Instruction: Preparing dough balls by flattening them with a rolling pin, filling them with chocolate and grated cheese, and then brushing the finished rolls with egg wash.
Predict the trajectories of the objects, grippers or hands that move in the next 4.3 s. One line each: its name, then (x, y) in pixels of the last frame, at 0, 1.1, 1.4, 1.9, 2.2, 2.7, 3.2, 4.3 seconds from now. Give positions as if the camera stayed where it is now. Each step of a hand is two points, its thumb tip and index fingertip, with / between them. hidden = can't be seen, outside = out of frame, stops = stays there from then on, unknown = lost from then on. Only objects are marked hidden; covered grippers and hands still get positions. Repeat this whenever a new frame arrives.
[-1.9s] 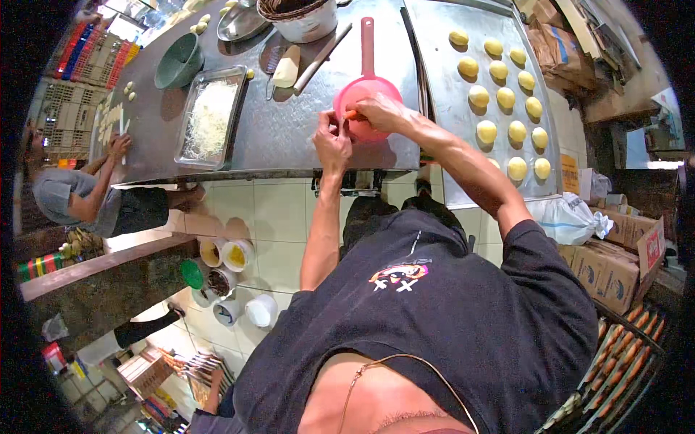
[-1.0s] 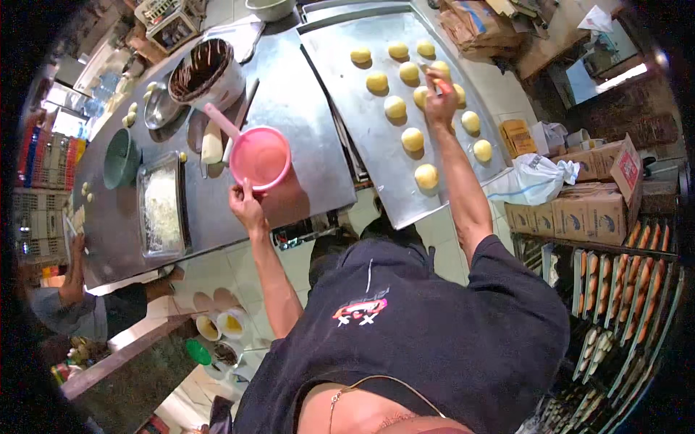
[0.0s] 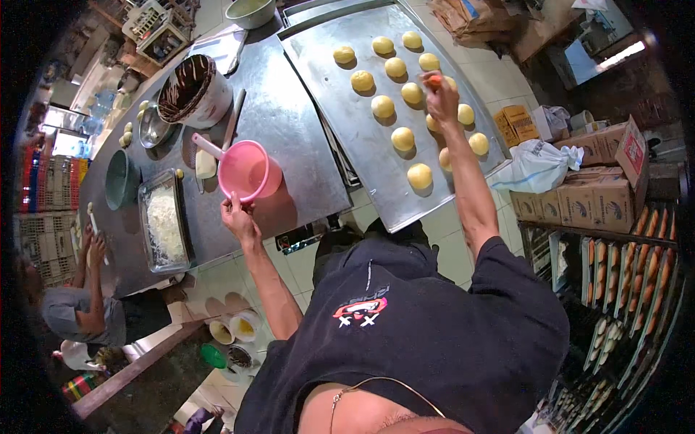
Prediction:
pastry brush with yellow and orange handle: (430, 80) (462, 95) (442, 123) (453, 113) (436, 125) (424, 135) (420, 111) (369, 43)
left hand: (231, 193)/(235, 196) (262, 209)/(262, 215) (260, 207)/(258, 211) (260, 206)/(259, 210) (259, 208)/(259, 212) (261, 207)/(260, 210) (259, 208)/(258, 210) (260, 212)/(262, 217)
right hand: (419, 87)/(419, 84) (461, 92)/(458, 93) (449, 121)/(450, 117) (459, 111)/(459, 107) (422, 127)/(423, 123) (428, 129)/(434, 127) (418, 106)/(420, 104) (369, 34)/(369, 34)

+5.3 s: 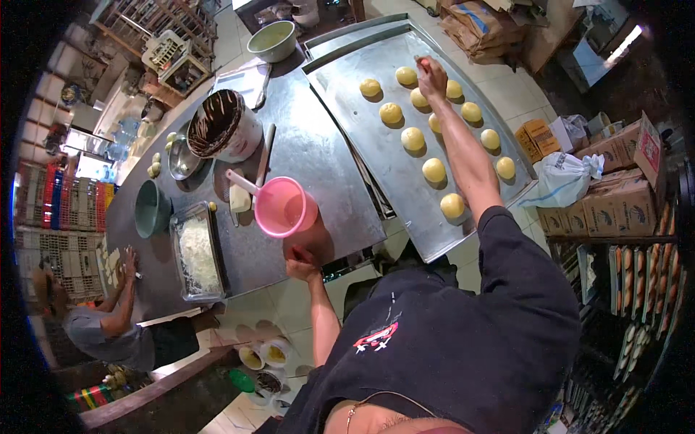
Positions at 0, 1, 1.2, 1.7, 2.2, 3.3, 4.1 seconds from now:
pastry brush with yellow and orange handle: (422, 64) (524, 44) (459, 105) (468, 92) (494, 150) (508, 175) (534, 173)
right hand: (418, 61)/(418, 60) (572, 44)/(574, 51) (458, 105)/(458, 107) (467, 96)/(467, 93) (499, 139)/(498, 137) (511, 170)/(511, 167) (538, 172)/(536, 171)

